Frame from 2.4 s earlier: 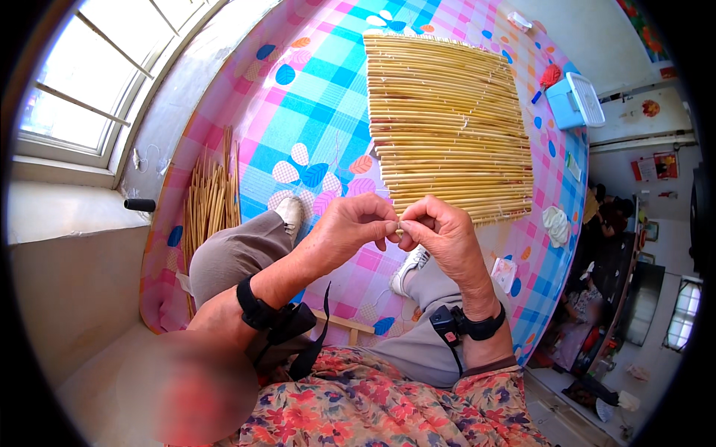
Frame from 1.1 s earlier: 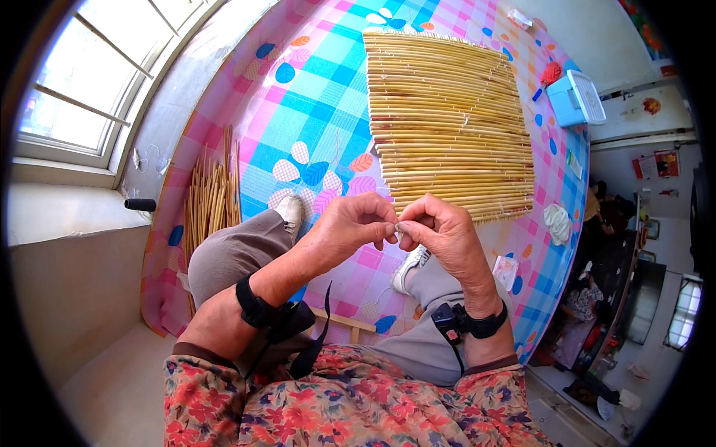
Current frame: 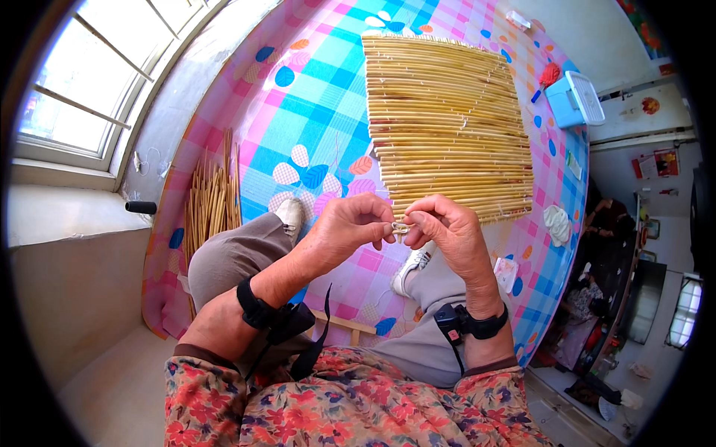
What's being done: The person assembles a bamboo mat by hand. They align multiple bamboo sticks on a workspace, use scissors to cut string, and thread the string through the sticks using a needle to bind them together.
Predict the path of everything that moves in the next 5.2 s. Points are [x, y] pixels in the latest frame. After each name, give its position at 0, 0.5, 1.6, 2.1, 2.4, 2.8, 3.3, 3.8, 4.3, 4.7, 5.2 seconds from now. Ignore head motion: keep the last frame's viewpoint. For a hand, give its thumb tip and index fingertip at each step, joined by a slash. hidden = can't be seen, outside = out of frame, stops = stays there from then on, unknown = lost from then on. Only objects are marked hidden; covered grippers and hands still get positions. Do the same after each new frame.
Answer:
white string: [399, 227] [396, 228] [390, 217] [400, 208] [383, 223] [391, 212] [399, 203] [403, 186] [377, 194] stops
left hand: [392, 227]/[393, 225] [389, 229]/[390, 227] [386, 225]/[386, 226] [364, 207]/[367, 211] [374, 225]/[377, 226] [369, 205]/[371, 210] [369, 204]/[371, 208] [376, 201]/[378, 201] [374, 196]/[376, 196] [372, 195]/[372, 203] [372, 193]/[371, 202]
right hand: [410, 220]/[408, 217] [406, 221]/[403, 222] [416, 206]/[416, 184] [450, 211]/[449, 210] [401, 222]/[398, 193] [419, 217]/[409, 215] [434, 202]/[432, 204] [438, 188]/[428, 186] [382, 216]/[386, 209] [378, 217]/[382, 210] [388, 206]/[393, 201]

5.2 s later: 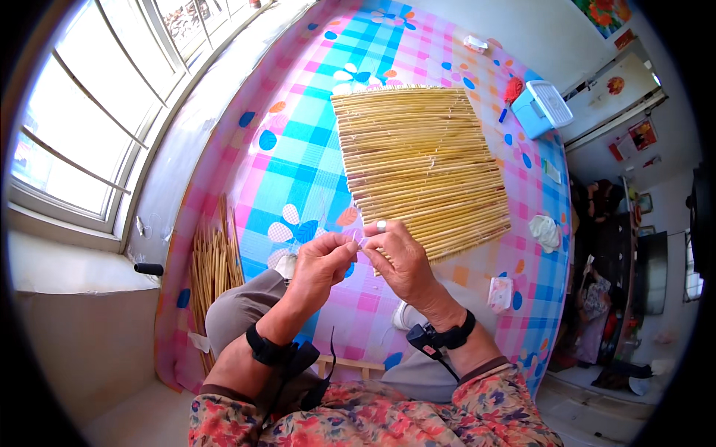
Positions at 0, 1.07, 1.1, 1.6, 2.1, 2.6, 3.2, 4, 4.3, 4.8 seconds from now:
white string: [359, 242] [365, 244] [365, 244] [364, 244] [364, 248] [359, 249] [360, 250] [368, 264] stops
left hand: [354, 242]/[355, 250] [362, 250]/[361, 254] [362, 250]/[361, 253] [357, 250]/[358, 250] [357, 249]/[361, 254] [354, 249]/[360, 255] [355, 250]/[361, 252] [363, 262]/[365, 263] [363, 264]/[368, 266] [368, 263]/[371, 266]
right hand: [369, 251]/[373, 246] [377, 239]/[379, 229] [375, 242]/[378, 231] [371, 247]/[371, 237] [369, 246]/[361, 240] [373, 251]/[361, 242] [379, 254]/[362, 243] [370, 258]/[371, 255] stops

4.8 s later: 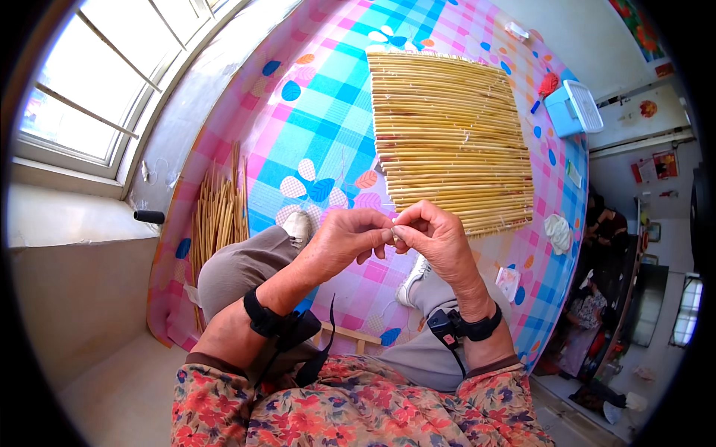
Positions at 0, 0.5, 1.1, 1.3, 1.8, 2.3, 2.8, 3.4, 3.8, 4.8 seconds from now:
white string: [394, 234] [397, 235] [395, 234] [396, 234] [400, 231] [397, 228] [396, 229] [402, 238] [407, 231] [396, 215]
left hand: [394, 233]/[396, 236] [393, 233]/[397, 236] [394, 232]/[399, 235] [395, 233]/[399, 238] [392, 230]/[396, 233] [388, 225]/[393, 227] [387, 233]/[392, 233] [398, 238]/[398, 242] [388, 236]/[387, 241] [387, 209]/[387, 213]
right hand: [399, 227]/[400, 226] [402, 229]/[402, 225] [401, 229]/[402, 228] [401, 230]/[402, 228] [408, 226]/[407, 224] [407, 228]/[405, 229] [410, 219]/[407, 223] [409, 232]/[407, 234] [428, 228]/[430, 229] [407, 209]/[405, 203]

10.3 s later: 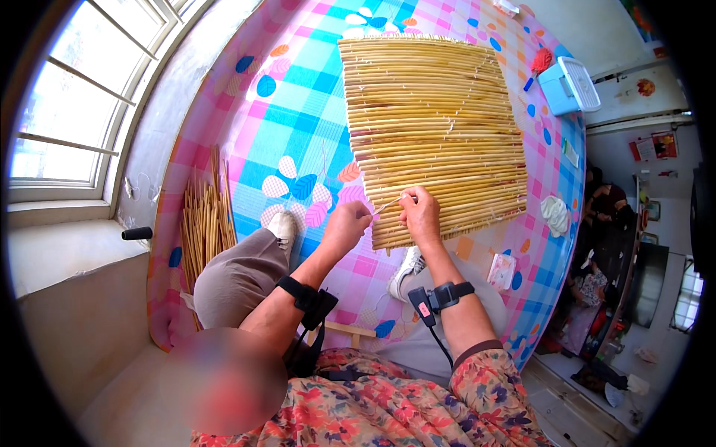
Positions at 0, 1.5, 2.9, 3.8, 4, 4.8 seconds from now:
right hand: [402, 195]/[402, 198] [403, 192]/[402, 197] [406, 196]/[403, 196] [384, 210]/[392, 206] [389, 208]/[392, 206] [391, 205]/[395, 204]

